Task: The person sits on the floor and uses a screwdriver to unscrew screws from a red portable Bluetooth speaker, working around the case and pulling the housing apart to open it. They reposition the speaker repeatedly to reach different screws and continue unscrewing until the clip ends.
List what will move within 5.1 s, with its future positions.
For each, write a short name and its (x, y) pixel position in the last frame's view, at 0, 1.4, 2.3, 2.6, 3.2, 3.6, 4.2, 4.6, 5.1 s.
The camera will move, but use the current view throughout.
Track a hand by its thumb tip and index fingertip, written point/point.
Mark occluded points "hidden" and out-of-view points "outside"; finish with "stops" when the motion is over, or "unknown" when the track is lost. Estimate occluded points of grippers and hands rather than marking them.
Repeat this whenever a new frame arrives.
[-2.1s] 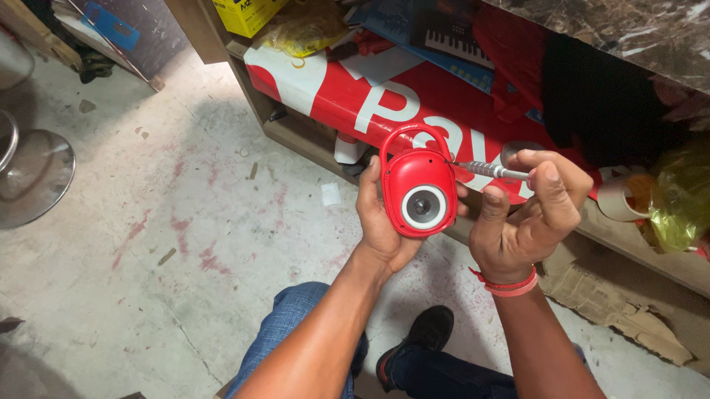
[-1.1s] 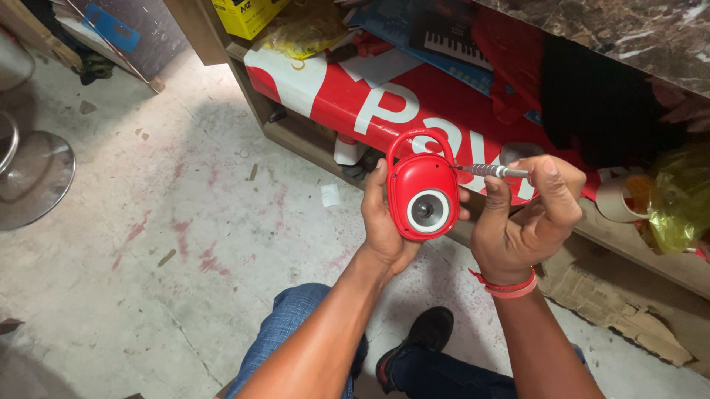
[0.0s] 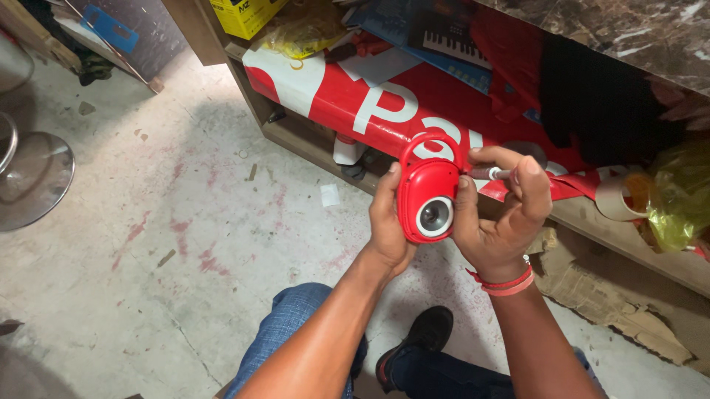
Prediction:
silver screwdriver with red cap: (494, 173) (500, 170) (498, 173) (499, 171) (511, 163) (481, 177) (465, 183) (465, 182) (451, 178)
left hand: (392, 164)/(443, 161) (373, 160)/(437, 155) (380, 160)/(442, 159) (404, 163)/(451, 166) (386, 159)/(446, 156) (388, 158)/(438, 159) (392, 160)/(441, 166) stops
right hand: (464, 175)/(530, 162) (468, 170)/(558, 158) (465, 172)/(540, 166) (470, 171)/(545, 159) (474, 165)/(566, 151) (445, 185)/(540, 162) (438, 188)/(514, 163) (437, 190)/(508, 166) (450, 189)/(483, 165)

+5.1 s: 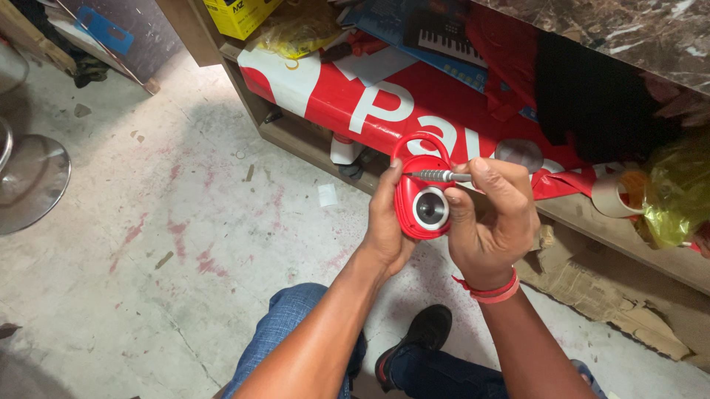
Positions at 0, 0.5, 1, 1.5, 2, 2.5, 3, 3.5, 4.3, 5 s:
red portable speaker: (424, 192) (423, 193) (423, 193) (424, 194) (412, 187) (383, 179) stops
silver screwdriver with red cap: (446, 176) (446, 179) (448, 174) (459, 173) (500, 174) (484, 178) (464, 189) (447, 194) (449, 188) (452, 183)
left hand: (390, 160)/(437, 161) (377, 160)/(436, 163) (380, 161)/(434, 159) (387, 161)/(437, 161) (366, 157)/(430, 155) (326, 160)/(402, 146) (329, 162)/(403, 148) (331, 161)/(402, 150) (327, 161)/(395, 146) (328, 162)/(397, 148)
right hand: (445, 188)/(477, 163) (447, 184)/(486, 173) (450, 183)/(485, 163) (441, 185)/(500, 150) (463, 175)/(570, 156) (454, 180)/(537, 151) (436, 190)/(499, 165) (426, 192)/(465, 174) (430, 197)/(473, 168) (425, 194)/(474, 157)

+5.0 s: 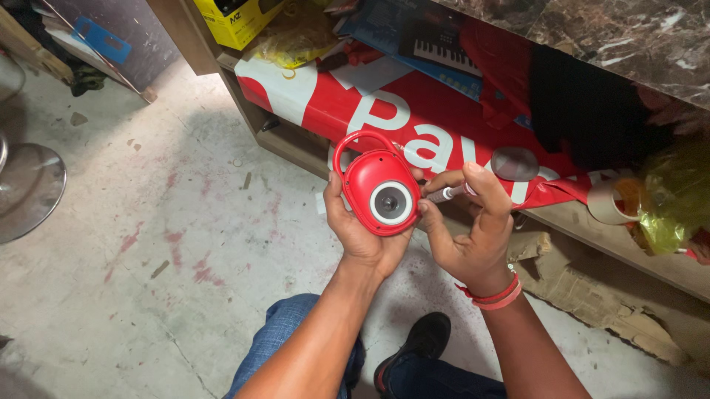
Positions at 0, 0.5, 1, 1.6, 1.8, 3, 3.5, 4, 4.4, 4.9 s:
red portable speaker: (379, 187) (394, 191) (410, 199) (414, 201) (414, 200) (410, 198) (411, 199) (413, 199) (414, 200) (418, 203)
silver screwdriver with red cap: (448, 193) (502, 182) (512, 186) (503, 191) (496, 194) (482, 185) (489, 181) (492, 181) stops
left hand: (325, 172)/(394, 157) (339, 170)/(417, 161) (361, 171)/(440, 170) (364, 171)/(440, 169) (363, 172)/(436, 169) (365, 171)/(432, 166) (366, 171)/(436, 174) (367, 168)/(440, 170) (369, 169)/(440, 169) (377, 171)/(446, 175)
right hand: (422, 203)/(470, 167) (469, 182)/(566, 169) (481, 183)/(583, 181) (474, 186)/(565, 186) (466, 187)/(552, 187) (463, 189)/(523, 175) (462, 186)/(537, 168) (471, 183)/(537, 168) (467, 181)/(539, 167) (478, 187)/(535, 171)

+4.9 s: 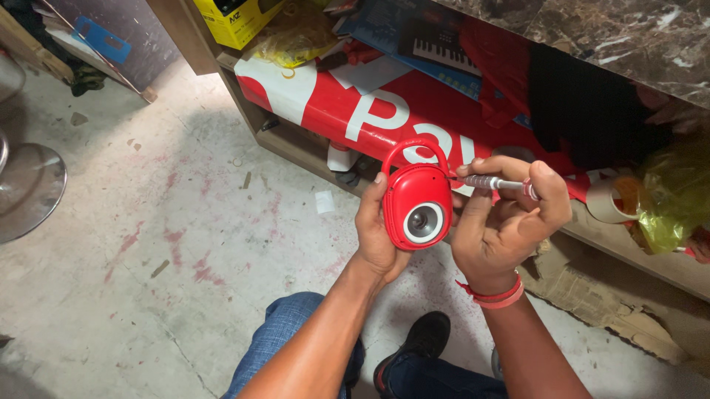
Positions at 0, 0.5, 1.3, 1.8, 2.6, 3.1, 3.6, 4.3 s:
silver screwdriver with red cap: (494, 183) (479, 178) (480, 178) (479, 180) (491, 173) (487, 174) (487, 174) (537, 171)
left hand: (376, 169)/(445, 173) (367, 168)/(432, 168) (372, 170)/(436, 171) (371, 171)/(437, 171) (370, 169)/(434, 169) (372, 168)/(438, 168) (373, 169)/(435, 165) (376, 168)/(442, 174)
right hand: (476, 185)/(533, 169) (466, 183)/(517, 170) (466, 180)/(515, 162) (460, 179)/(514, 161) (463, 180)/(535, 158) (464, 179)/(526, 156) (465, 178)/(526, 154) (506, 180)/(578, 153)

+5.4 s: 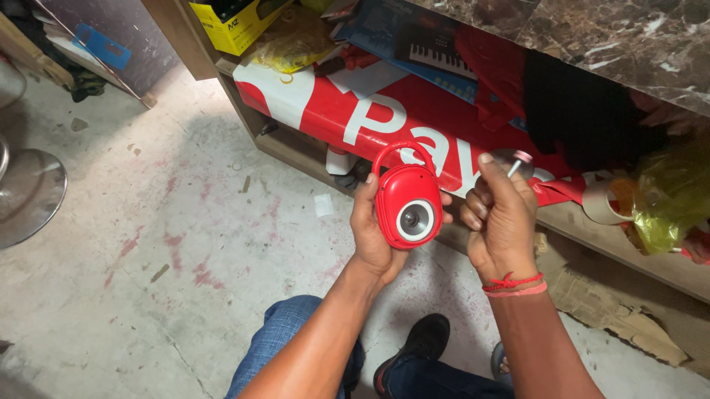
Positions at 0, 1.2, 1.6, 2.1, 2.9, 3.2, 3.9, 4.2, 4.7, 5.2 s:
silver screwdriver with red cap: (504, 181) (526, 169) (510, 178) (483, 188) (480, 190) (490, 187) (492, 186) (497, 183) (502, 182) (493, 186)
left hand: (366, 172)/(429, 174) (368, 170)/(432, 173) (378, 172)/(450, 180) (360, 173)/(436, 176) (348, 171)/(426, 170) (349, 170)/(427, 166) (351, 170)/(428, 168) (353, 170)/(430, 170) (357, 170)/(434, 171) (363, 173)/(436, 173)
right hand: (487, 160)/(494, 177) (487, 167)/(592, 160) (473, 174)/(564, 170) (456, 188)/(525, 191) (455, 187)/(521, 185) (464, 184)/(535, 180) (466, 187)/(551, 173) (471, 183)/(561, 174) (479, 184)/(568, 174) (466, 187)/(549, 180)

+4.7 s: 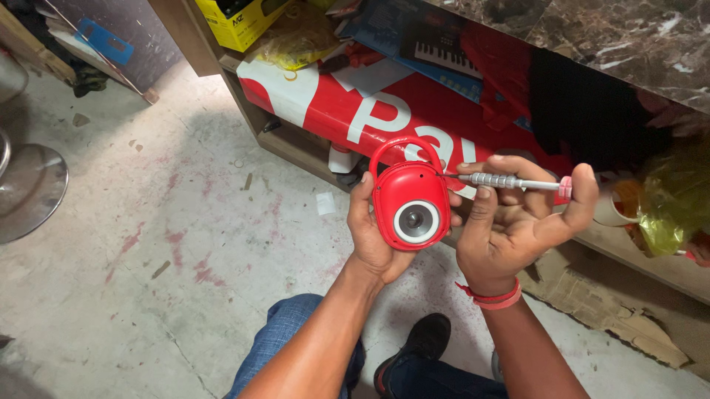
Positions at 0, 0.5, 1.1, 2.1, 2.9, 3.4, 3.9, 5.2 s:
red portable speaker: (410, 201) (414, 202) (417, 202) (421, 206) stops
silver screwdriver with red cap: (509, 182) (500, 186) (500, 183) (459, 197) (456, 199) (456, 191) stops
left hand: (361, 169)/(439, 170) (367, 172)/(441, 172) (371, 172)/(437, 173) (389, 174)/(435, 176) (393, 174)/(440, 179) (383, 172)/(433, 169) stops
right hand: (485, 184)/(576, 175) (472, 187)/(558, 181) (468, 184)/(557, 173) (435, 203)/(515, 180) (432, 210)/(501, 187) (449, 198)/(500, 175) (440, 203)/(496, 183) (444, 200)/(500, 174)

